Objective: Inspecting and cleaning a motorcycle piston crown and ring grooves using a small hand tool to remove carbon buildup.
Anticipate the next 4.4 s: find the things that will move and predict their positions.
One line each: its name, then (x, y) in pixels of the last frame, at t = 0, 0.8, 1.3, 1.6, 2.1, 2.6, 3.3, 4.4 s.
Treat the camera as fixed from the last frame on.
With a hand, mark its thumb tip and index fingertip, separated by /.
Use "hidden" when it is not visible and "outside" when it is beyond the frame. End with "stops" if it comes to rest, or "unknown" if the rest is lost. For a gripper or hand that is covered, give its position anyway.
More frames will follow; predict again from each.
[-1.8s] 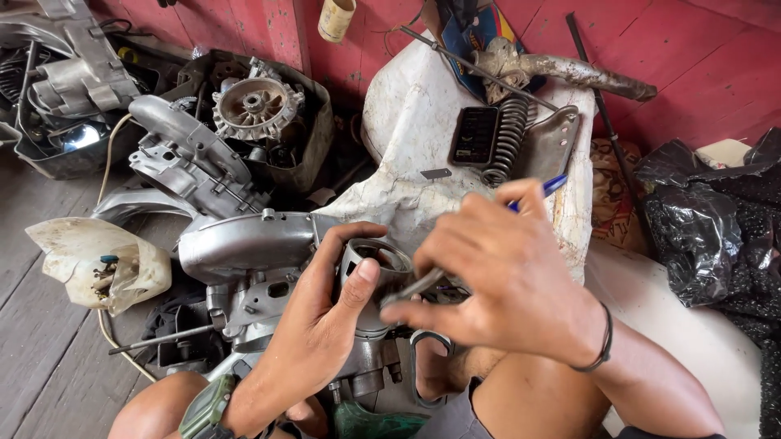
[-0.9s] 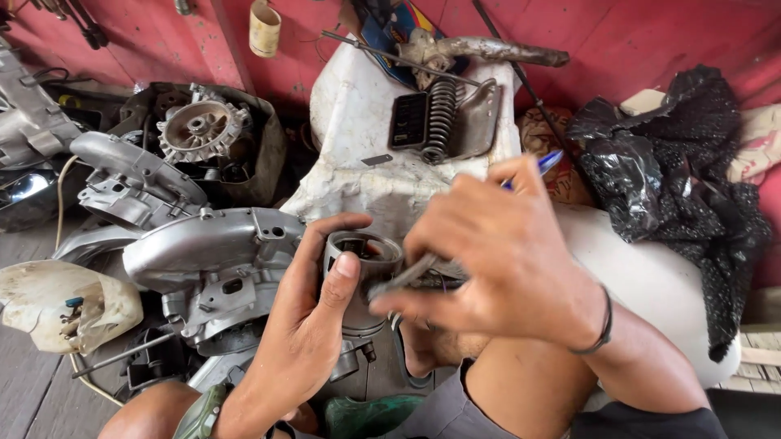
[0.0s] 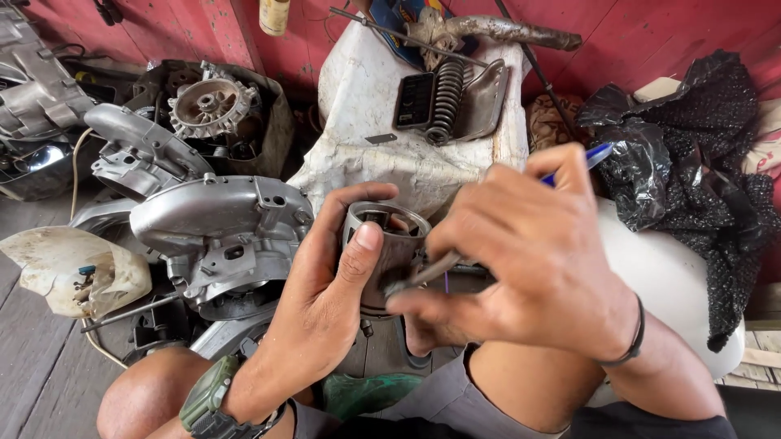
metal motorcycle piston: (387, 254) (355, 246) (316, 221) (295, 210) (268, 191) (263, 185) stops
small blue-handled brush: (437, 267) (401, 267) (377, 233) (358, 224) (336, 211) (320, 205) (317, 169) (312, 172)
left hand: (370, 226)/(397, 194) (340, 226)/(368, 189) (291, 199)/(328, 170) (266, 190)/(305, 162) (238, 162)/(279, 147) (233, 155)/(274, 141) stops
right hand: (391, 299)/(449, 252) (355, 301)/(406, 243) (338, 257)/(376, 212) (333, 251)/(323, 228) (326, 225)/(330, 210) (309, 216)/(309, 197) (300, 202)/(312, 184) (295, 200)/(306, 185)

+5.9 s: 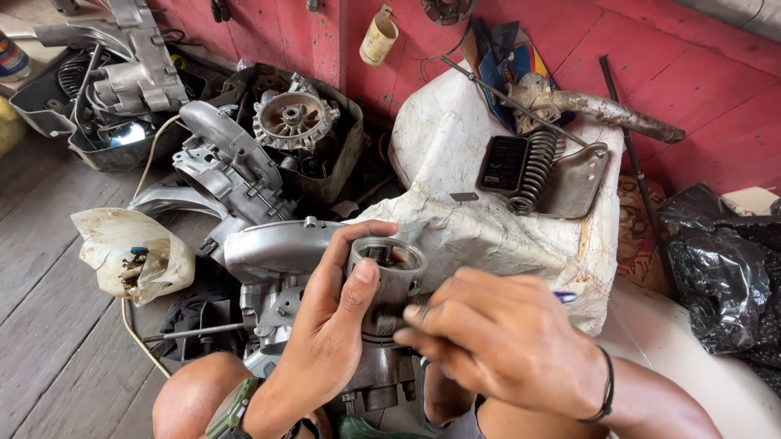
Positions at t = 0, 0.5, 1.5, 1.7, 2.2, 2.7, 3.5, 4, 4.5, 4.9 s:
metal motorcycle piston: (388, 287) (390, 286) (393, 289) (392, 287) (393, 282) (389, 286) (402, 287) (423, 288) (447, 293) (443, 289)
small blue-handled brush: (425, 321) (426, 326) (449, 278) (440, 312) (427, 333) (434, 314) (443, 315) (469, 298) (502, 290) (469, 331)
left hand: (367, 261)/(399, 234) (368, 261)/(399, 234) (376, 258)/(405, 234) (376, 262)/(404, 234) (372, 258)/(405, 232) (366, 254)/(404, 231) (382, 254)/(415, 233) (402, 252)/(436, 237) (431, 257)/(462, 244) (427, 260)/(457, 246)
right hand: (411, 333)/(426, 317) (413, 333)/(431, 321) (433, 308)/(443, 290) (422, 327)/(437, 312) (416, 341)/(431, 327) (419, 331)/(434, 317) (424, 330)/(442, 313) (450, 317)/(474, 305) (474, 318)/(495, 308) (459, 342)/(469, 325)

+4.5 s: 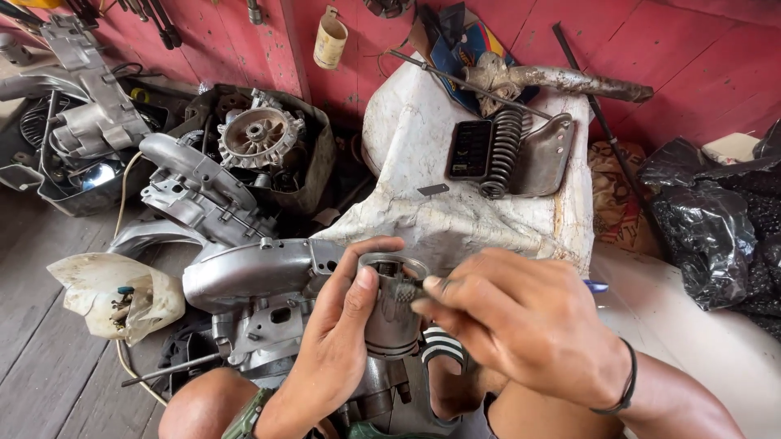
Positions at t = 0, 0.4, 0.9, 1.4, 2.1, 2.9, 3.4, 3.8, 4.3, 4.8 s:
metal motorcycle piston: (392, 302) (389, 298) (380, 304) (383, 303) (396, 315) (394, 324) (382, 308) (380, 306) (378, 334) (375, 319)
small blue-handled brush: (442, 293) (416, 339) (419, 315) (433, 296) (435, 344) (445, 358) (422, 346) (443, 310) (432, 340) (417, 319)
left hand: (366, 269)/(405, 249) (364, 273)/(402, 252) (355, 272)/(393, 249) (358, 271)/(396, 250) (372, 284)/(410, 258) (367, 293)/(405, 265) (357, 276)/(395, 249) (353, 269)/(397, 244) (343, 295)/(392, 273) (346, 280)/(394, 259)
right hand: (417, 326)/(437, 313) (407, 352)/(415, 333) (403, 329)/(430, 321) (408, 322)/(431, 313) (412, 357)/(435, 340) (422, 375)/(443, 355) (406, 355)/(426, 341) (419, 335)/(440, 321) (414, 373)/(437, 358) (399, 360)/(421, 343)

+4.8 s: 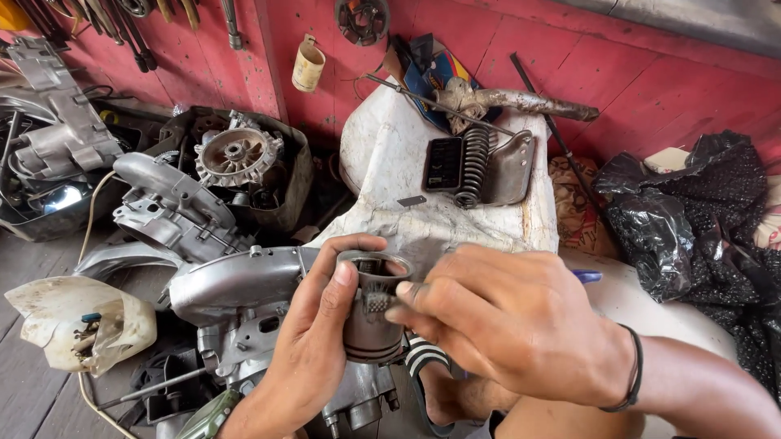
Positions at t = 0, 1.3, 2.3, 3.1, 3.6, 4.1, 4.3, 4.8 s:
metal motorcycle piston: (372, 305) (384, 272) (370, 273) (357, 272) (364, 277) stops
small blue-handled brush: (412, 299) (432, 271) (408, 300) (400, 298) (406, 305) (416, 279) (423, 265) (404, 301)
left hand: (346, 267)/(387, 251) (364, 239)/(394, 233) (349, 243)/(380, 234) (335, 241)/(366, 231) (343, 246)/(372, 236) (350, 244)/(377, 235) stops
right hand: (397, 336)/(417, 320) (415, 301)/(426, 285) (395, 315)/(411, 298) (393, 312)/(404, 294) (397, 316)/(403, 297) (399, 297)/(420, 287) (404, 299)/(421, 286) (390, 316)/(406, 302)

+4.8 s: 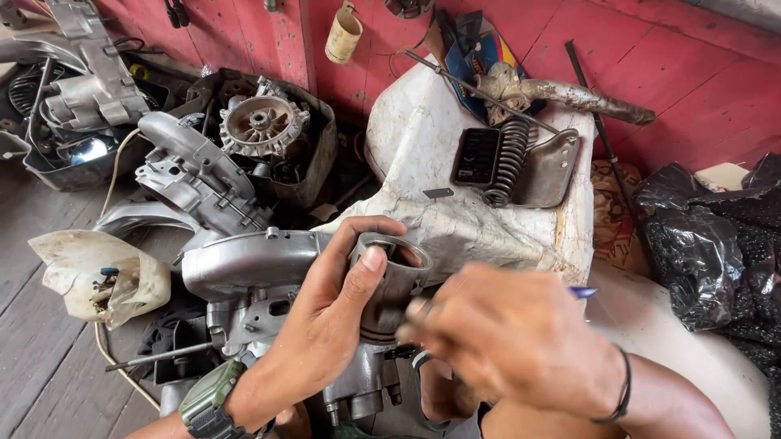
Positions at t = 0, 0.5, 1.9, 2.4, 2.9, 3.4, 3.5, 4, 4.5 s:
metal motorcycle piston: (393, 285) (389, 277) (333, 297) (332, 301) (339, 298) (341, 290) stops
small blue-handled brush: (430, 317) (415, 328) (361, 334) (367, 322) (403, 275) (406, 296) (403, 308) (406, 300) (399, 305)
left hand: (376, 252)/(406, 237) (375, 250)/(405, 234) (312, 264)/(351, 253) (310, 267)/(347, 253) (319, 260)/(358, 251) (318, 253)/(356, 240) (320, 254)/(358, 242) (328, 258)/(365, 246) (330, 252)/(364, 243)
right hand: (413, 332)/(432, 318) (404, 338)/(422, 326) (357, 351)/(359, 329) (367, 346)/(361, 317) (384, 310)/(391, 295) (385, 331)/(397, 317) (388, 326)/(399, 310) (390, 334)/(386, 316) (381, 339)/(383, 319)

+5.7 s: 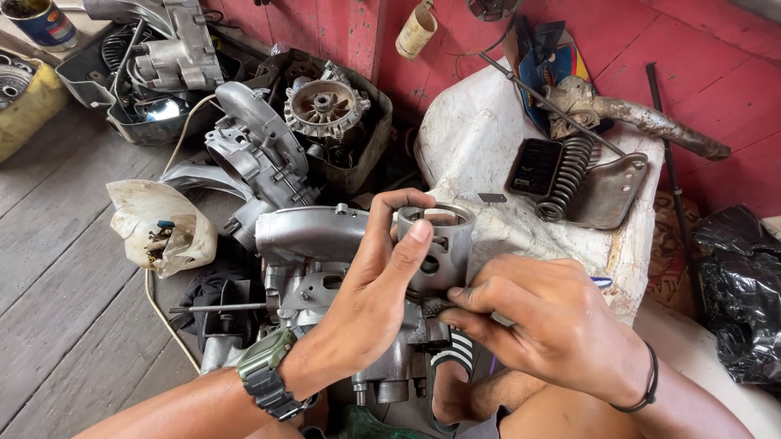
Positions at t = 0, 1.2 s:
metal motorcycle piston: (437, 246) (412, 233)
small blue-handled brush: (466, 302) (488, 254)
left hand: (416, 226)/(433, 207) (439, 234)/(436, 195)
right hand: (455, 318)/(477, 308) (473, 283)/(497, 271)

